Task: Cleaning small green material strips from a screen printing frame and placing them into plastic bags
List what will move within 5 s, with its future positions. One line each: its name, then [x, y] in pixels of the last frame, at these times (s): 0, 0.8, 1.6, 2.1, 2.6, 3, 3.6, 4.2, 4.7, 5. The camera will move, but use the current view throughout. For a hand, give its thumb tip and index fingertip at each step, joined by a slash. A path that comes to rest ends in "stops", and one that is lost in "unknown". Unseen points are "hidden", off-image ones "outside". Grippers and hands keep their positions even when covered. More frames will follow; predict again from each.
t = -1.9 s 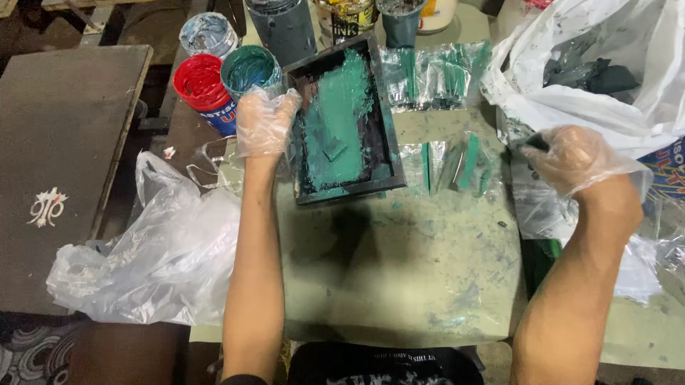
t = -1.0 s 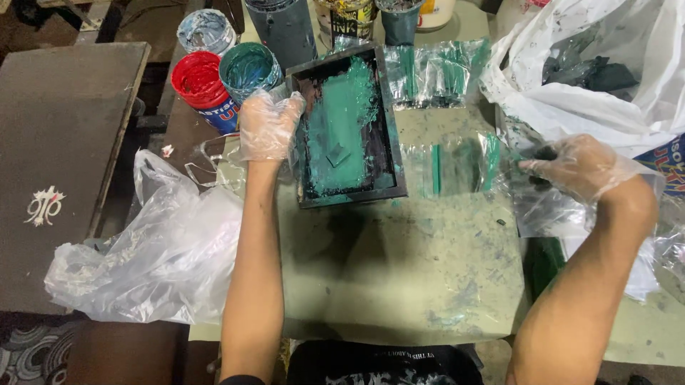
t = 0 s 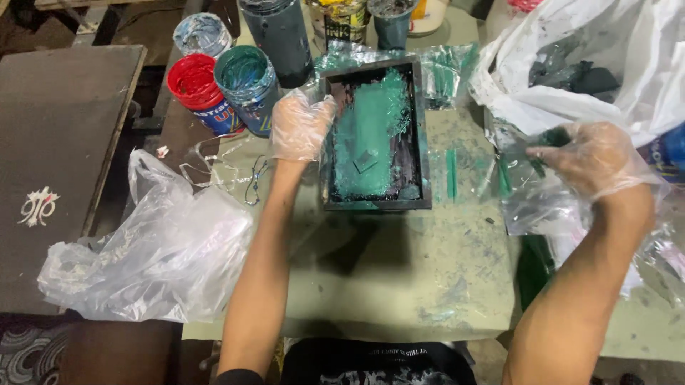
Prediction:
black screen printing frame with green ink: [375, 135] [382, 93] [356, 96] [352, 105] [379, 119] [376, 126] [379, 136] [415, 99] [354, 161] [348, 170]
small green squeegee card: [364, 160] [364, 160] [364, 160] [364, 160] [366, 135] [393, 84] [392, 92] [381, 102] [372, 109] [367, 120]
clear plastic strip with green stripes: [460, 174] [455, 179] [453, 177] [481, 178] stops
dark green ink-stained rag: [550, 141] [474, 121] [439, 100] [420, 89] hidden hidden hidden hidden [392, 101] [385, 113]
left hand: [329, 97]/[322, 106] [330, 58]/[321, 50] [303, 63]/[291, 85] [298, 69]/[299, 75] [333, 79]/[323, 94] [335, 83]/[322, 94] [339, 101]/[331, 109] [344, 59]/[338, 70] [315, 122]/[302, 141] [311, 141]/[301, 154]
right hand: [563, 152]/[558, 146] [485, 133]/[470, 124] [392, 169]/[399, 153] [425, 98]/[418, 94] [386, 140]/[370, 140] [391, 91]/[393, 85] [401, 90]/[401, 97] [465, 8]/[475, 3] [376, 101]/[379, 99] [375, 117]/[381, 109]

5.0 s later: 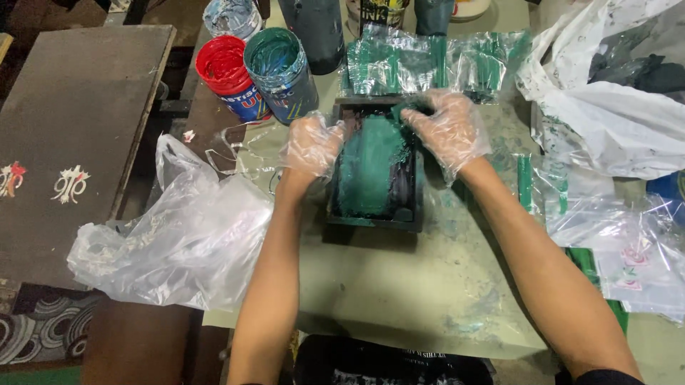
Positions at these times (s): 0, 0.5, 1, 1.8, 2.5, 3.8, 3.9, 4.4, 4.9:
small green squeegee card: [400, 111] [396, 116] [397, 121] [381, 154] [366, 186] [366, 182] [364, 168] hidden hidden
left hand: [339, 131]/[328, 144] [342, 131]/[328, 146] [346, 131]/[335, 145] [341, 132]/[331, 144] [343, 135]/[334, 146] [341, 124]/[337, 124] [340, 124]/[336, 117] [338, 126]/[337, 102] [339, 125]/[336, 116]
right hand: [410, 108]/[417, 101] [406, 117]/[413, 110] [401, 128]/[404, 118] [389, 128]/[391, 131] [374, 176]/[373, 186] [377, 179]/[379, 190] [365, 174]/[373, 177] [370, 143]/[372, 139] [375, 177]/[375, 174]

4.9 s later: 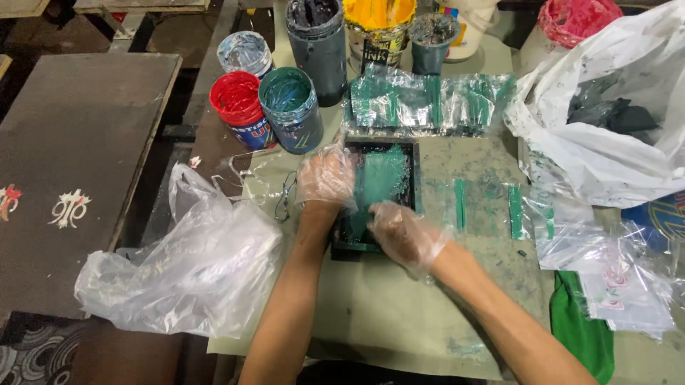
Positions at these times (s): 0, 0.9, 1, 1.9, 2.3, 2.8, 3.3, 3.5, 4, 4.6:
black screen printing frame with green ink: [377, 197] [380, 197] [381, 198] [384, 195] [373, 188] [386, 132] [389, 172] [389, 188] [425, 240] [442, 294]
dark green ink-stained rag: hidden hidden hidden [470, 134] [466, 134] [470, 135] [464, 134] [476, 130] [511, 128] hidden
left hand: [346, 153]/[342, 144] [345, 150]/[344, 138] [347, 148]/[342, 144] [346, 154]/[335, 163] [334, 148]/[328, 146] [328, 74]/[326, 72] [334, 121]/[329, 115] [338, 135]/[331, 130] [401, 154]/[383, 160] [448, 236]/[437, 221]
right hand: [379, 202]/[379, 199] [377, 207]/[379, 202] [373, 214]/[377, 206] [475, 140]/[471, 142] [487, 133]/[472, 137] [492, 129]/[471, 138] [454, 136]/[460, 126] [469, 129]/[475, 122] [498, 122]/[497, 117] [464, 146]/[458, 150]

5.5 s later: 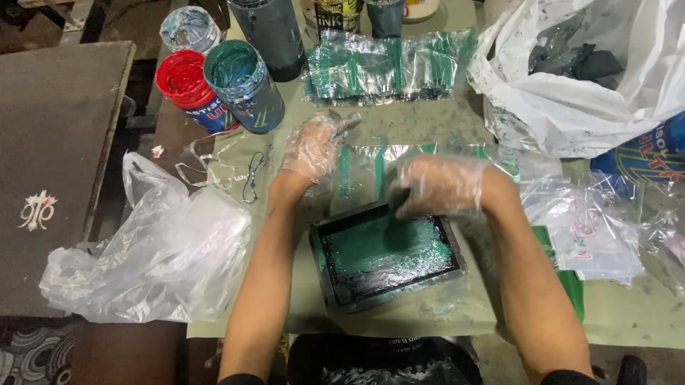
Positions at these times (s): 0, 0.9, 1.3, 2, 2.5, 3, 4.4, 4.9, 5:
small green squeegee card: [394, 209] [370, 220] stops
clear plastic strip with green stripes: [407, 166] [408, 169] [397, 161] [399, 76] [398, 71] [410, 67] [394, 68] stops
dark green ink-stained rag: hidden [452, 141] [439, 136] [471, 47] hidden hidden [459, 3] [484, 27] [514, 61]
left hand: [348, 132]/[352, 127] [352, 152]/[347, 152] [351, 134]/[351, 122] [321, 56]/[333, 42] [329, 41]/[331, 35] [347, 54]/[351, 37] [483, 63]/[479, 39] [493, 114]/[480, 126] [531, 123]/[507, 128]
right hand: [392, 211]/[394, 205] [463, 151]/[467, 149] [446, 158]/[448, 148] [472, 66]/[469, 46] [465, 37]/[461, 31] [449, 33]/[468, 24] outside [514, 26]/[483, 14] [556, 50]/[524, 34]

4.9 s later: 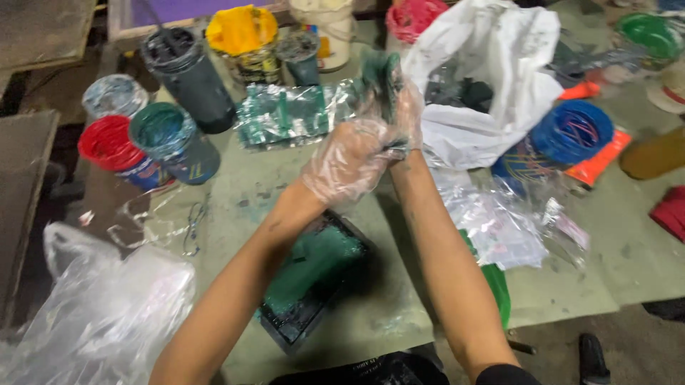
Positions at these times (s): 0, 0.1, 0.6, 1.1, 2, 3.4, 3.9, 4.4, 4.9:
plain clear plastic strip: hidden hidden [457, 196] [451, 196] [460, 199] [319, 177] [317, 173] [321, 173] [322, 175]
dark green ink-stained rag: [378, 71] [408, 95] [544, 173] [521, 169] [485, 169] [382, 140] stops
left hand: [392, 140]/[385, 150] [416, 144]/[402, 150] [426, 173]/[420, 176] [418, 184]/[413, 182] [467, 175]/[459, 166] [267, 158]/[256, 158] [256, 164]/[235, 145] [263, 163]/[247, 149] [262, 161]/[247, 146]
right hand: [400, 69]/[374, 61] [436, 84]/[410, 74] [559, 145]/[564, 128] [544, 166]/[533, 150] [468, 177]/[474, 167] [374, 145]/[377, 134] [376, 144]/[374, 136] stops

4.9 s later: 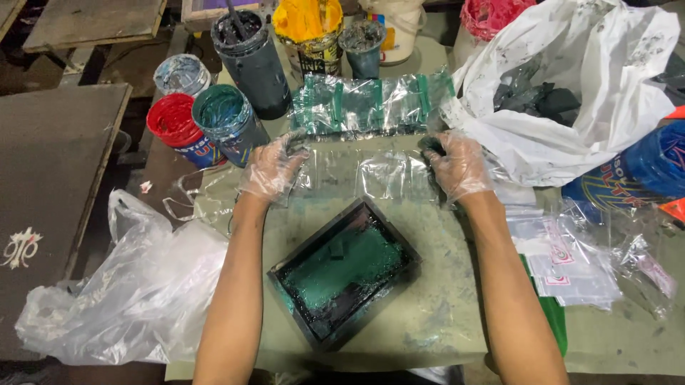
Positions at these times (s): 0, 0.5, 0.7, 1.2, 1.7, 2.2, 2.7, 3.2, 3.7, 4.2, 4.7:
black screen printing frame with green ink: [344, 273] [344, 273] [344, 273] [343, 271] [370, 264] [386, 114] [377, 89] [371, 99] [369, 104] [368, 106] [367, 158]
plain clear plastic strip: [366, 175] [363, 176] [362, 177] [353, 175] [355, 175] [368, 177] [377, 198] [386, 212] [381, 212] [366, 213] [366, 213]
dark green ink-stained rag: [430, 145] [432, 145] [434, 149] [380, 197] hidden hidden hidden hidden hidden hidden hidden
left hand: [308, 154]/[295, 137] [301, 156]/[297, 140] [292, 168]/[283, 154] [298, 163]/[290, 156] [305, 146]/[298, 133] [349, 190]/[342, 183] [374, 195]/[377, 177] [376, 214]/[383, 184] [378, 202]/[359, 189] [327, 157]/[344, 165] [309, 121]/[301, 110]
right hand: [430, 153]/[428, 143] [432, 155]/[433, 140] [432, 158]/[433, 140] [374, 206]/[380, 203] [386, 215]/[400, 208] [450, 99]/[474, 112] [443, 95]/[463, 106] [436, 95]/[454, 105] [435, 100]/[450, 109] [435, 100]/[448, 106] [422, 120]/[441, 124]

